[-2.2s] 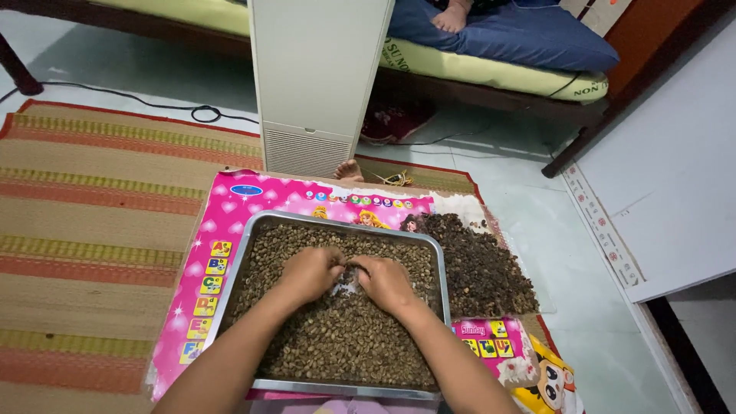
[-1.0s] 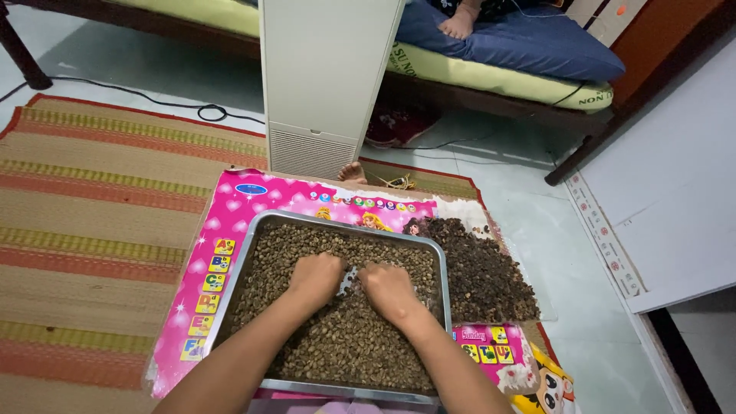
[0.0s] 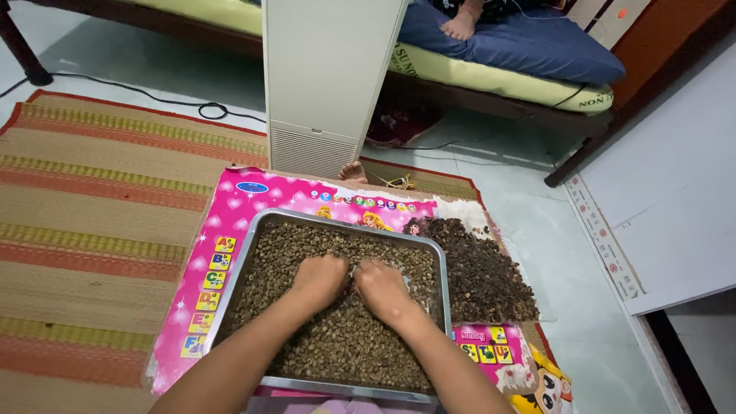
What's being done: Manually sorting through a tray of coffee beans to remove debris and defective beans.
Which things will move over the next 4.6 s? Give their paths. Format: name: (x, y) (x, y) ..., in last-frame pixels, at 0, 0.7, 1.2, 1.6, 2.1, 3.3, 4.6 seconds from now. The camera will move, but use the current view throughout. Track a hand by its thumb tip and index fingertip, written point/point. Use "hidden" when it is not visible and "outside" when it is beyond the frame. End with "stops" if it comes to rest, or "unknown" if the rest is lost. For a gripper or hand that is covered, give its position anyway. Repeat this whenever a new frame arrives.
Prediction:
left hand: (336, 275)/(333, 279) (341, 243)/(338, 260) (343, 289)/(334, 287) (332, 243)/(334, 248) (339, 275)/(340, 275) (338, 271)/(335, 278) (345, 247)/(357, 266)
right hand: (359, 280)/(363, 279) (358, 279)/(361, 282) (363, 260)/(360, 260) (353, 273)/(357, 266) (375, 249)/(366, 245) (386, 245)/(377, 242) (345, 247)/(325, 254)

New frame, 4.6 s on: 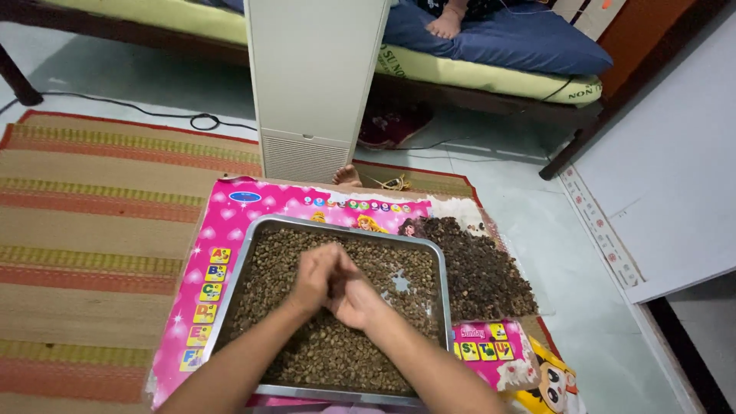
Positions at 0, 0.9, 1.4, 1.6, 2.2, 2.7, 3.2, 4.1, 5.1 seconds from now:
left hand: (337, 251)/(351, 269) (332, 267)/(339, 263) (323, 268)/(327, 271) (320, 260)/(325, 263) (317, 264)/(316, 268) (336, 275)/(331, 279) (320, 262)/(320, 262) (324, 267)/(323, 269) (318, 255)/(322, 259)
right hand: (338, 251)/(319, 259) (403, 255)/(395, 251) (349, 271)/(345, 267) (352, 273)/(350, 271) (356, 283)/(349, 273) (355, 282)/(350, 279) (351, 284)/(349, 278) (353, 274)/(350, 269) (350, 282)/(351, 280)

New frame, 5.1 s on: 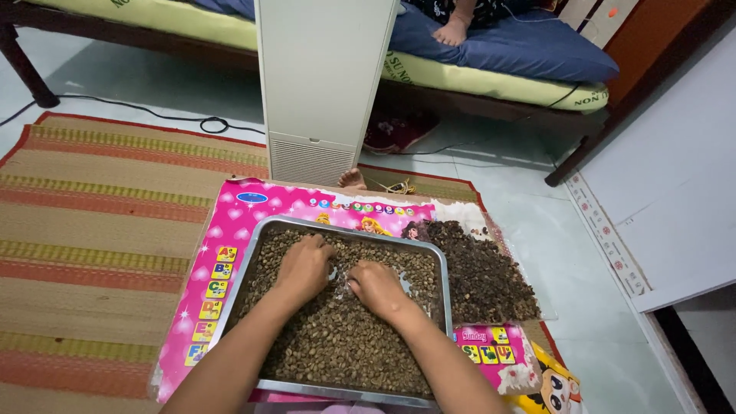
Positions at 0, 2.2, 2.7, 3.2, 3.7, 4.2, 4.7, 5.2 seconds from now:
left hand: (323, 256)/(327, 260) (346, 288)/(346, 284) (347, 287)/(347, 281) (348, 287)/(352, 279) (343, 272)/(345, 269) (334, 272)/(337, 271) (338, 273)/(335, 270) (339, 278)/(343, 276)

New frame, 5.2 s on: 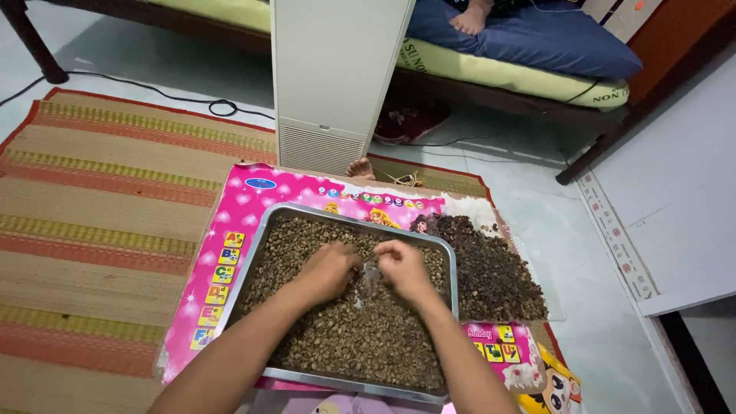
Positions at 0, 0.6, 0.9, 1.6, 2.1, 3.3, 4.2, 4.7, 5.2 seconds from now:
left hand: (349, 272)/(353, 270) (351, 276)/(354, 272) (361, 294)/(358, 289) (348, 264)/(353, 265) (363, 289)/(366, 288) (365, 292)/(363, 296) (348, 240)/(354, 246) (348, 242)/(356, 246) (342, 260)/(340, 263)
right hand: (383, 264)/(376, 257) (388, 293)/(381, 289) (386, 298)/(379, 294) (388, 293)/(381, 288) (404, 272)/(399, 267) (404, 263)/(397, 257) (379, 271)/(381, 272) (373, 276)/(374, 276) (386, 259)/(378, 256)

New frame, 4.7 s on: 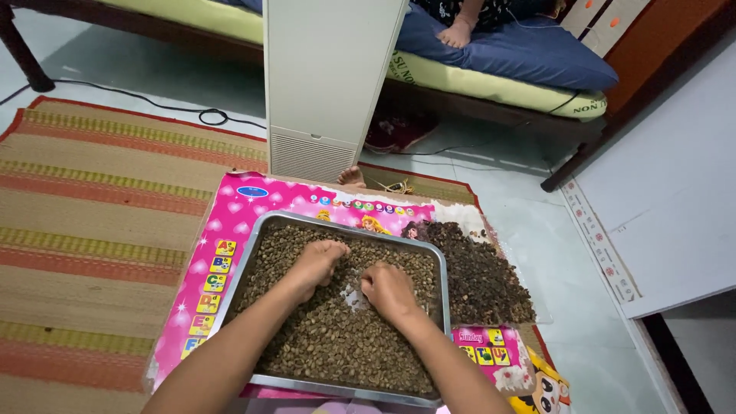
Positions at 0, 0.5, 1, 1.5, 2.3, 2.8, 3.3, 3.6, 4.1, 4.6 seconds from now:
left hand: (340, 249)/(348, 253) (334, 267)/(332, 269) (337, 278)/(336, 279) (339, 287)/(332, 285) (327, 235)/(325, 249) (331, 287)/(329, 289) (333, 288)/(326, 291) (337, 249)/(338, 257) (340, 263)/(338, 271) (326, 274)/(328, 276)
right hand: (365, 282)/(365, 282) (378, 265)/(370, 262) (362, 273)/(363, 274) (359, 286)/(354, 281) (348, 296)/(346, 290) (364, 262)/(361, 266) (362, 279)/(357, 274) (352, 288)/(349, 287) (369, 279)/(365, 276) (351, 286)/(349, 283)

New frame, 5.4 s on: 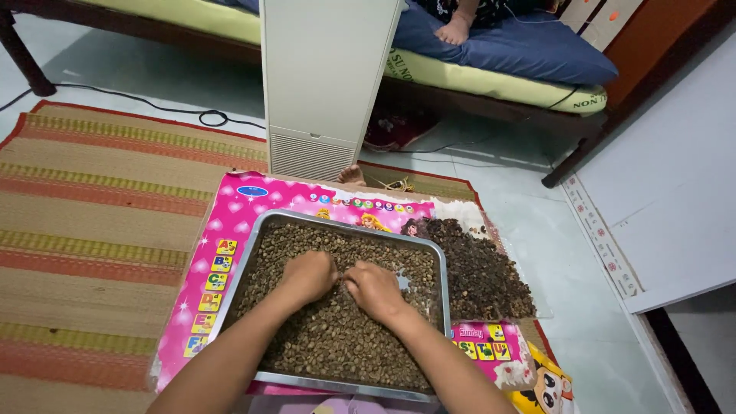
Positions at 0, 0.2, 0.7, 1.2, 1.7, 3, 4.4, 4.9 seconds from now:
left hand: (329, 273)/(325, 279) (337, 256)/(337, 264) (342, 232)/(343, 248) (354, 251)/(356, 263) (353, 248)/(355, 251) (345, 280)/(348, 276) (358, 289)/(359, 285) (379, 316)/(366, 312)
right hand: (350, 284)/(349, 282) (351, 281)/(353, 282) (342, 261)/(335, 257) (400, 246)/(387, 243) (430, 344)/(426, 301) (405, 315)/(396, 310) (415, 322)/(404, 317) (417, 318)/(410, 322)

